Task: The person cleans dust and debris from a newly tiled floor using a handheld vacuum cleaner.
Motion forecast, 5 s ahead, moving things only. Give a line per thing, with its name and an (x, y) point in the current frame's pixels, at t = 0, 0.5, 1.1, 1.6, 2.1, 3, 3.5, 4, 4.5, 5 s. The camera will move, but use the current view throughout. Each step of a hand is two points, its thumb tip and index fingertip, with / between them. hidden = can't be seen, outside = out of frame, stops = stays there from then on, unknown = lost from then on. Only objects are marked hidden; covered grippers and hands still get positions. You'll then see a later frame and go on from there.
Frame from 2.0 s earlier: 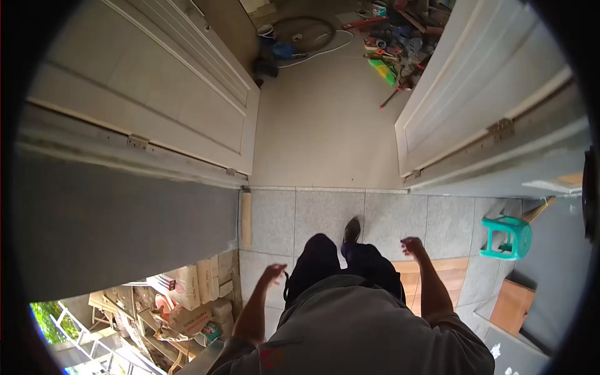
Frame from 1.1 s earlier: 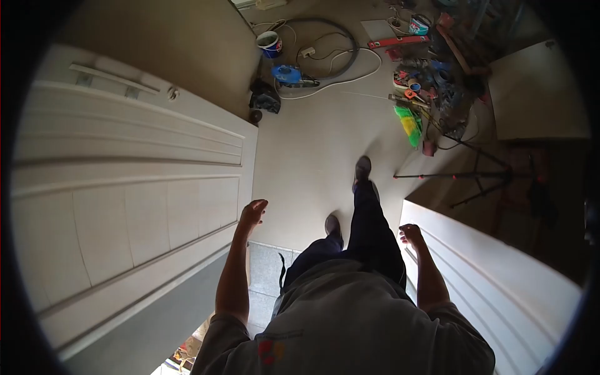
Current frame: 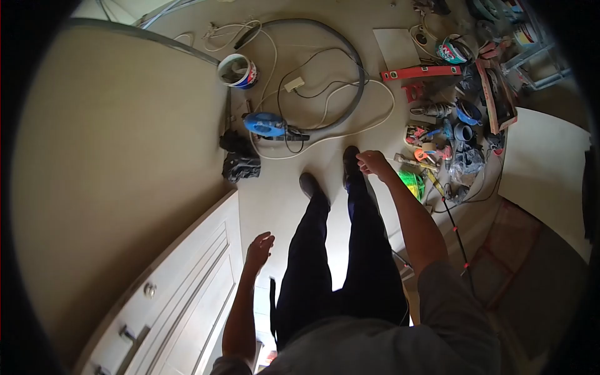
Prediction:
blue handheld vacuum cleaner: (265, 125) (265, 125) (265, 125) (265, 125) (265, 125) (267, 124) (294, 155) (307, 222) (316, 285) (339, 355)
grey ribbed vacuum hose: (361, 73) (361, 73) (364, 86) (379, 83) (379, 83) (383, 98) (434, 132) outside outside (334, 372)
black power cord: (281, 82) (281, 82) (282, 98) (294, 89) (372, 161) (360, 169) (360, 169) (360, 169) hidden hidden
left hand: (272, 238)/(270, 234) (309, 175)/(303, 172) (285, 108)/(279, 107) (301, 98)/(300, 99) (360, 156)/(364, 154) (279, 133)/(276, 118) (302, 164)/(300, 143) (315, 251)/(326, 221) (338, 314)/(341, 299) outside/(335, 362)
right hand: (357, 154)/(357, 160) (349, 102)/(352, 107) (359, 75)/(366, 71) (387, 96)/(390, 99) (399, 138)/(397, 140) (378, 86)/(378, 89) (422, 145)/(427, 136) outside outside outside

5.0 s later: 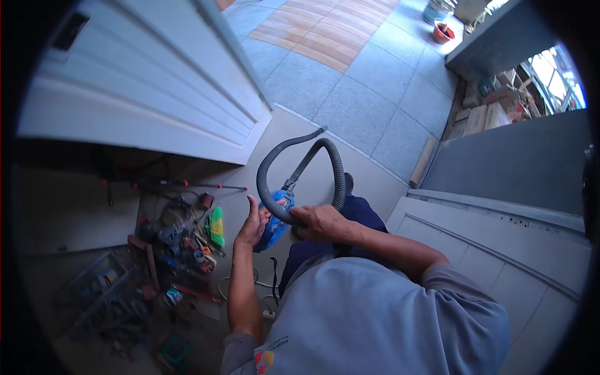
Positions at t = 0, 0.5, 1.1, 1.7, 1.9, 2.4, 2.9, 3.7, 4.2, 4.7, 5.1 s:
blue handheld vacuum cleaner: (274, 217) (365, 140) (358, 119) (291, 102) (279, 113) (292, 90) (313, 48) (310, 35) (317, 57) (317, 64) (313, 69)
grey ribbed vacuum hose: (279, 212) (358, 172) (371, 117) (455, 66) (454, 68) (431, 85) (416, 52) (391, 32) (396, 54) stops
left hand: (248, 195)/(283, 203) (366, 154)/(359, 161) (389, 144)/(375, 152) (312, 118)/(296, 125) (298, 122)/(283, 130) (302, 95)/(285, 108) (317, 55)/(305, 65) (322, 37)/(313, 46) (331, 55)/(323, 63) (332, 62)/(324, 69) (330, 66)/(320, 73)
right hand: (302, 230)/(296, 215) (347, 115)/(356, 125) (358, 69)/(363, 80) (432, 22)/(433, 28) (440, 40)/(439, 41) (421, 49)/(424, 55) (410, 27)/(413, 33) (374, 33)/(380, 35) (368, 55)/(371, 59) (359, 58)/(361, 61) (357, 60)/(360, 62)

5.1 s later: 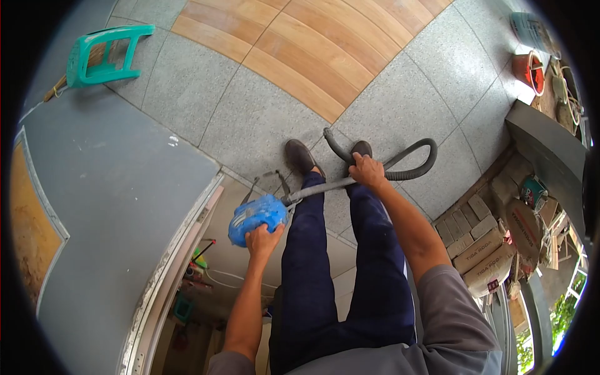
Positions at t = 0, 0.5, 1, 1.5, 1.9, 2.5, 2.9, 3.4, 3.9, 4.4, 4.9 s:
blue handheld vacuum cleaner: (257, 217) (262, 226) (249, 226) (237, 214) (222, 179) (212, 121) (233, 122) (319, 111) (364, 131) (391, 141) (423, 149)
grey ribbed vacuum hose: (427, 164) (437, 151) (368, 84) (324, 24) outside (386, 26) (468, 35) (497, 98) (501, 157) (495, 143) (493, 132)
left hand: (282, 227)/(267, 229) (278, 229)/(267, 237) (255, 224)/(256, 239) (238, 209)/(245, 224) (222, 167)/(230, 188) (229, 115)/(223, 139) (247, 121)/(233, 143) (327, 108)/(318, 126) (371, 129)/(362, 144) (395, 151)/(389, 160) (435, 148)/(424, 165)
right hand: (350, 165)/(358, 161) (372, 121)/(377, 122) (286, 103)/(293, 99) (255, 73)/(260, 69) (243, 18)/(253, 15) outside (419, 2)/(425, 10) (461, 66)/(461, 71) (479, 124)/(479, 129) (507, 115)/(505, 120) (492, 99)/(492, 103)

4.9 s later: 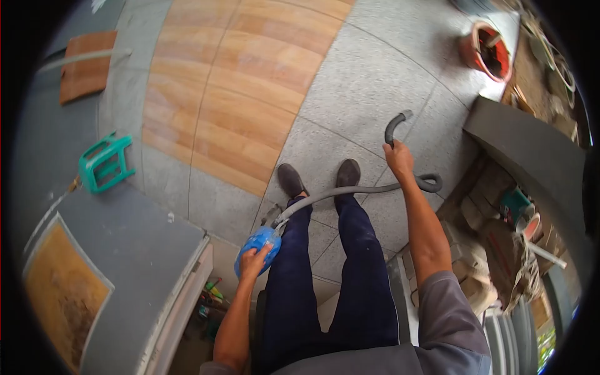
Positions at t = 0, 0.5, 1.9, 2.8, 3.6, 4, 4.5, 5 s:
blue handheld vacuum cleaner: (259, 248) (254, 255) (190, 282) (168, 265) (174, 106) (157, 76) (145, 46) (173, 42)
grey ribbed vacuum hose: (389, 187) (329, 169) (193, 290) (182, 314) (228, 36) outside (153, 14) outside
black power cord: hidden (253, 281) (253, 281) (284, 290) (260, 164) (223, 151) stops
white power strip with cable: hidden (260, 309) (260, 309) (260, 309) (156, 307) (161, 288) hidden hidden
left hand: (270, 245)/(266, 256) (281, 260)/(274, 258) (200, 284)/(196, 280) (268, 302)/(273, 306) (197, 191)/(217, 200) (148, 134)/(159, 131) (137, 58)/(157, 57) (152, 56)/(166, 55)
right hand: (385, 145)/(392, 146) (268, 217)/(278, 209) (197, 290)/(198, 284) (167, 283)/(172, 281) (187, 110)/(194, 99) (165, 79)/(176, 70) (142, 25)/(162, 27) (291, 2)/(300, 8)

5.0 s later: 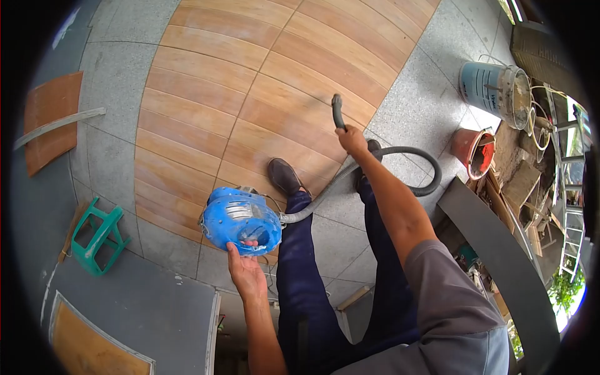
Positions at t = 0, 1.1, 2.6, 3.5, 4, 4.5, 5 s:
blue handheld vacuum cleaner: (241, 221) (317, 196) (97, 148) (71, 58) (80, 51) (79, 49) (68, 69)
grey ribbed vacuum hose: (427, 157) (431, 167) outside outside outside outside outside
left hand: (226, 246)/(241, 240) (294, 222)/(309, 218) (78, 188)/(91, 173) (47, 82)/(62, 73) (56, 69)/(70, 63) (57, 69)/(69, 61) (51, 90)/(61, 80)
right hand: (335, 129)/(340, 133) (443, 128)/(441, 136) outside outside outside (185, 0)/outside (133, 29)/(140, 26)

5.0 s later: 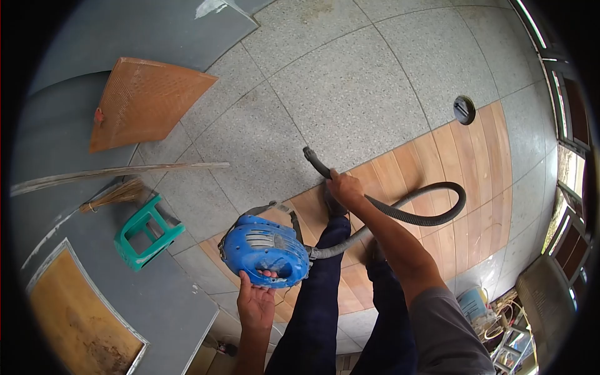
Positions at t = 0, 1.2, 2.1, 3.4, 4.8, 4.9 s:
blue handheld vacuum cleaner: (265, 252) (179, 250) (193, 210) (261, 170) (447, 175) (447, 190)
grey ribbed vacuum hose: (457, 192) (331, 131) (374, 60) (432, 38) (511, 201) (509, 206)
left hand: (239, 274)/(257, 268) (167, 271)/(182, 263) (172, 230)/(194, 227) (231, 187)/(250, 193) (440, 171)/(436, 189) (441, 192)/(435, 206)
right hand: (329, 180)/(334, 174) (218, 121)/(227, 122) (287, 31)/(297, 37) outside/(374, 7) (480, 160)/(477, 165) (482, 154)/(479, 158)

